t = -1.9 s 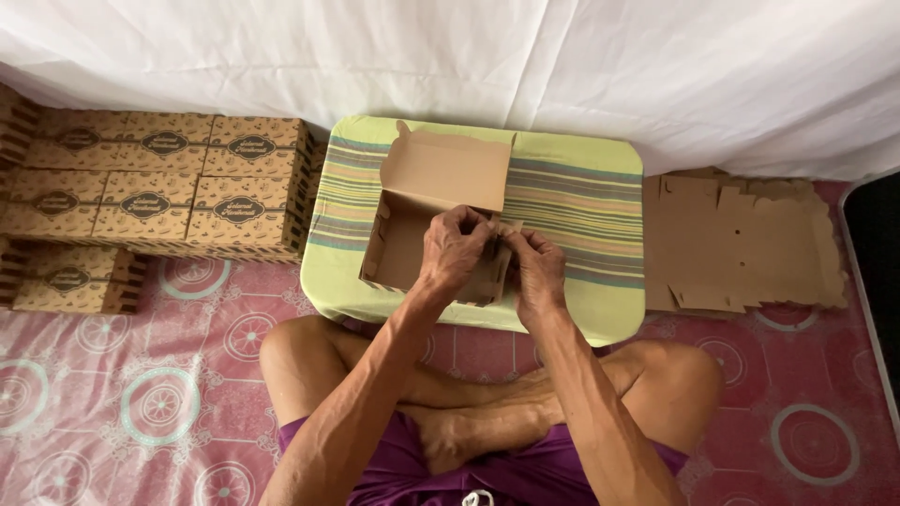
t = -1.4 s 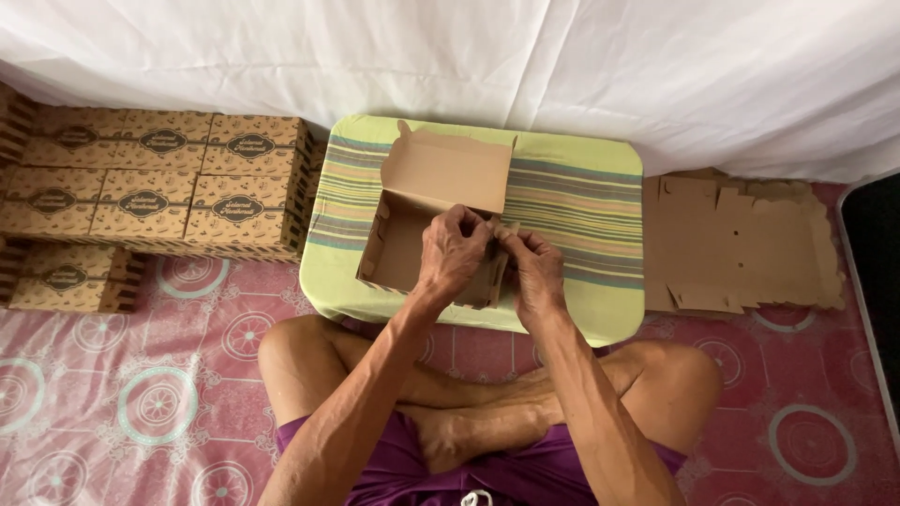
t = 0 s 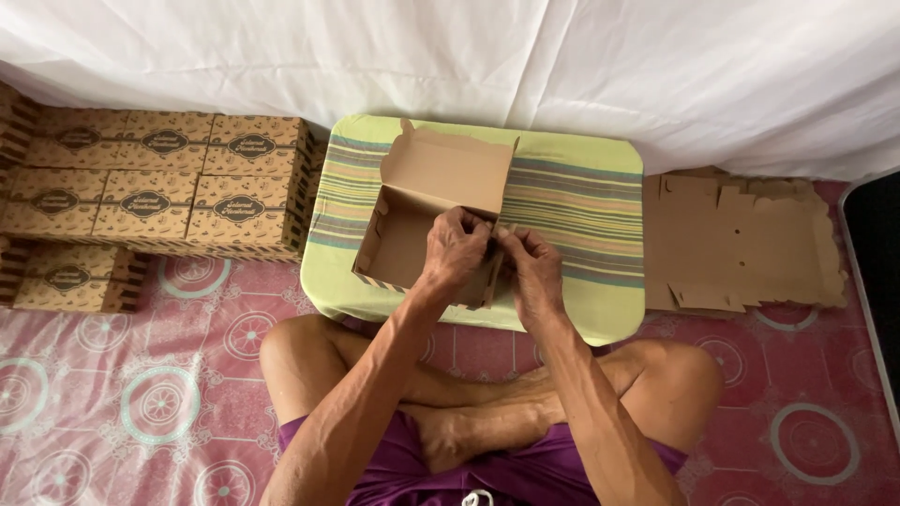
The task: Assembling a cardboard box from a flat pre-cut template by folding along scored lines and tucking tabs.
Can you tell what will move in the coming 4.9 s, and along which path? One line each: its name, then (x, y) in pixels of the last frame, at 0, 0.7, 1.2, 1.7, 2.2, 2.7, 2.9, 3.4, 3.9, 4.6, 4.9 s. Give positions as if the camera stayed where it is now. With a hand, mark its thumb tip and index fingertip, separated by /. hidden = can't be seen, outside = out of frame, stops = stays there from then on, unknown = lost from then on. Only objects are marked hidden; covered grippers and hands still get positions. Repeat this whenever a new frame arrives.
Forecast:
brown cardboard box with scalloped lid: (436, 218) (434, 216) (435, 213) (437, 213) (436, 213) (435, 212) (435, 213) (438, 214) (436, 215) (457, 224) (457, 224)
left hand: (487, 227)/(483, 235) (464, 230)/(451, 239) (485, 291)/(473, 302) (496, 293)/(474, 303) (490, 288)/(479, 299) (485, 298)/(485, 310) (481, 300)/(480, 311) (478, 305)/(483, 318) (481, 305)/(484, 320) (391, 188)/(393, 180) (387, 163)/(380, 175)
right hand: (500, 231)/(501, 242) (513, 234)/(500, 218) (498, 237)/(495, 246) (498, 235)/(497, 245) (501, 233)/(503, 250) (503, 235)/(503, 251) (502, 233)/(506, 252) (508, 234)/(510, 250) (503, 237)/(510, 255) (565, 212)/(528, 196) (517, 172)/(542, 149)

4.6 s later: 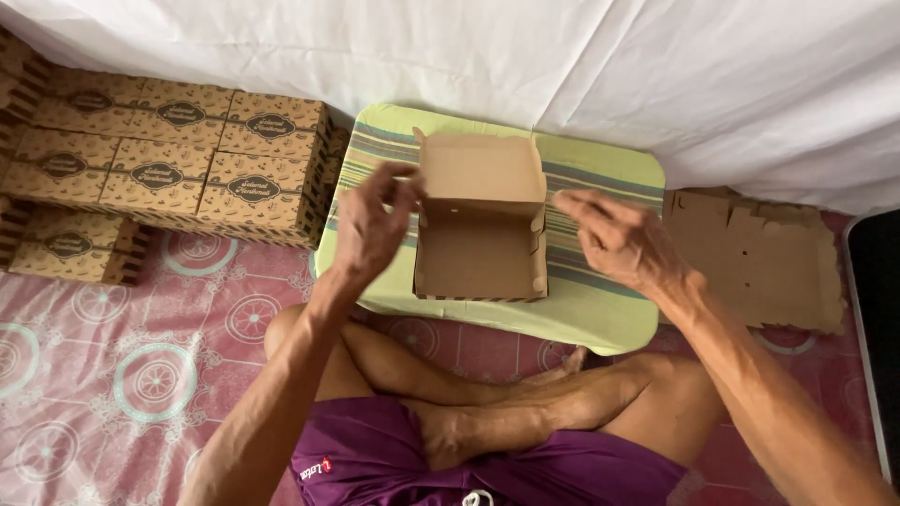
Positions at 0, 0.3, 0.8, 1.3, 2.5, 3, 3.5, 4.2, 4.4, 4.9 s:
brown cardboard box with scalloped lid: (481, 219) (481, 219) (485, 208) (486, 208) (517, 201) (503, 206) (506, 210) stops
left hand: (420, 181)/(420, 173) (411, 156)/(401, 169) (438, 153)/(416, 140) (435, 156)/(423, 135) (456, 217)/(450, 170) (455, 204)/(447, 179) (447, 197)/(446, 193) (452, 205)/(452, 205) (454, 207)/(454, 208) (458, 210)/(456, 211)
right hand: (585, 217)/(552, 198) (541, 175)/(564, 155) (551, 179)/(558, 145) (550, 184)/(553, 166) (431, 171)/(466, 149) (457, 153)/(462, 147) (464, 188)/(468, 182) (479, 220)/(484, 216) stops

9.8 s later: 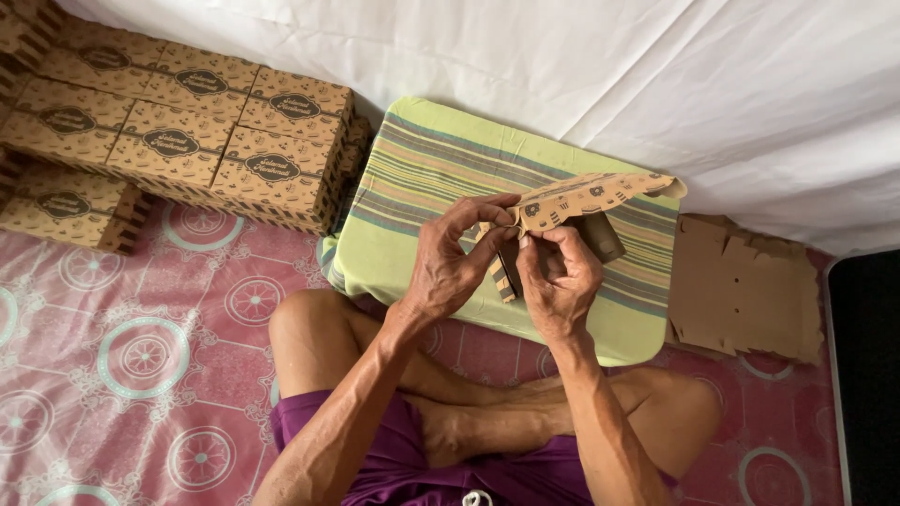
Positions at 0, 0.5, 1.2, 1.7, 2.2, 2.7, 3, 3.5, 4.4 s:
left hand: (514, 230)/(514, 228) (510, 235)/(510, 228) (505, 225)/(502, 225) (501, 227)/(503, 230) (511, 229)/(507, 214) (489, 214)/(495, 193) (510, 221)/(513, 187) (507, 223)/(506, 191) (498, 223)/(510, 199)
right hand: (524, 240)/(529, 239) (520, 234)/(522, 237) (512, 228)/(517, 231) (519, 231)/(523, 230) (515, 220)/(528, 212) (515, 212)/(514, 219) (523, 214)/(518, 196) (534, 231)/(524, 224) (519, 215)/(529, 231)

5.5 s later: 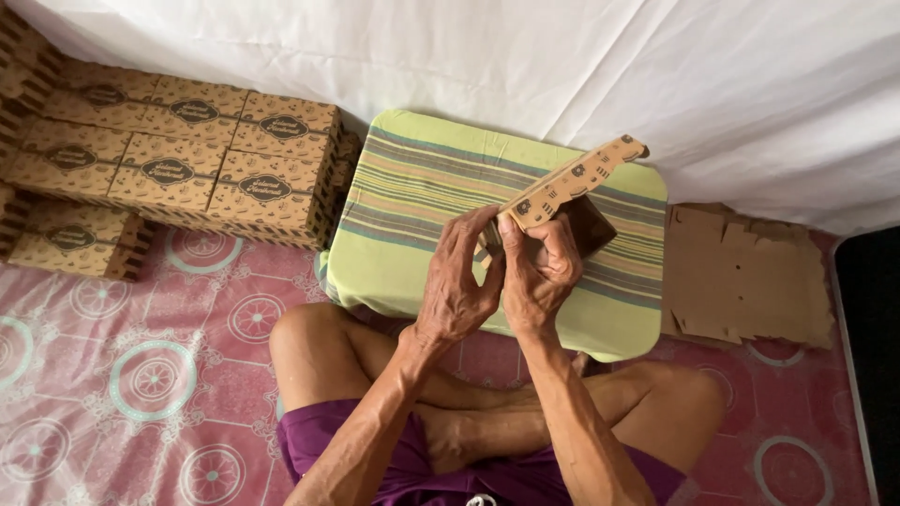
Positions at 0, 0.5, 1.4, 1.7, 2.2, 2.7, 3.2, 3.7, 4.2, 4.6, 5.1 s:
brown cardboard box with scalloped lid: (550, 215) (548, 228) (487, 233) (486, 222) stops
left hand: (497, 249)/(500, 203) (495, 241)/(494, 198) (427, 186)/(452, 152) (431, 162)/(450, 133) (575, 247)/(552, 219) (572, 233)/(567, 235) (571, 232)/(568, 235) (569, 238)/(566, 244) (559, 245)/(551, 251) (557, 244)/(553, 252) (548, 241)/(556, 241)
right hand: (498, 217)/(516, 240) (622, 231)/(627, 223) (550, 258)/(594, 230) (552, 209)/(562, 225) (549, 226)/(544, 230) (579, 234)/(589, 232) (588, 233)/(578, 232) (578, 234)/(576, 231) (572, 236)/(570, 232) (565, 238)/(564, 231) (561, 243)/(564, 236)

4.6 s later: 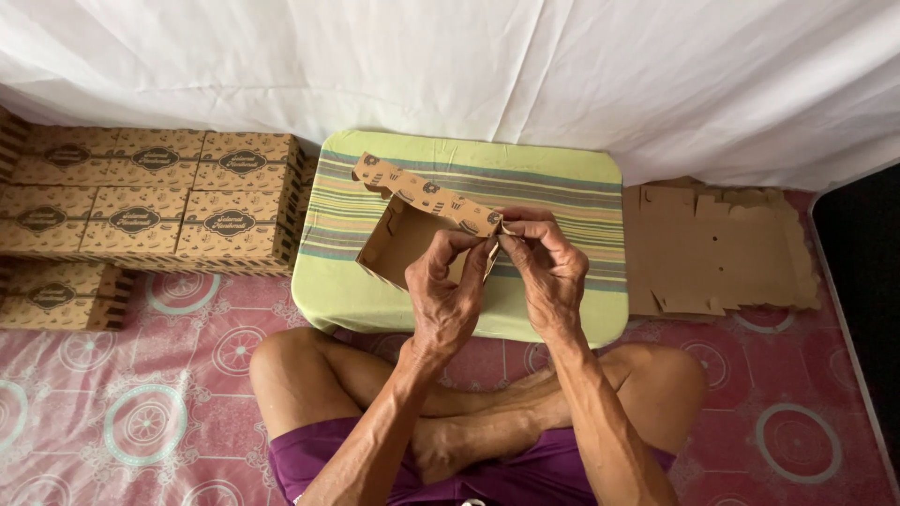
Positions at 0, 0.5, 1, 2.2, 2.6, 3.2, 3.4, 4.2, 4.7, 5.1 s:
brown cardboard box with scalloped lid: (426, 228) (426, 225) (423, 225) (419, 234) (437, 234) (452, 222) (451, 222) (453, 231) (461, 225) (461, 220)
left hand: (490, 243)/(487, 250) (480, 241)/(487, 240) (492, 239)/(480, 244) (499, 234)/(489, 236) (442, 226)/(439, 223) (379, 166)/(374, 192) (376, 170)/(372, 193) (395, 202)/(381, 199) (397, 190)/(383, 201) (395, 186)/(383, 204)
right hand: (503, 235)/(502, 229) (500, 240)/(503, 233) (508, 241)/(505, 233) (496, 254)/(506, 224) (523, 216)/(523, 190) (537, 164)/(537, 172) (534, 166)/(534, 175) (504, 214)/(530, 252) (510, 219)/(518, 227) (509, 219)/(514, 227)

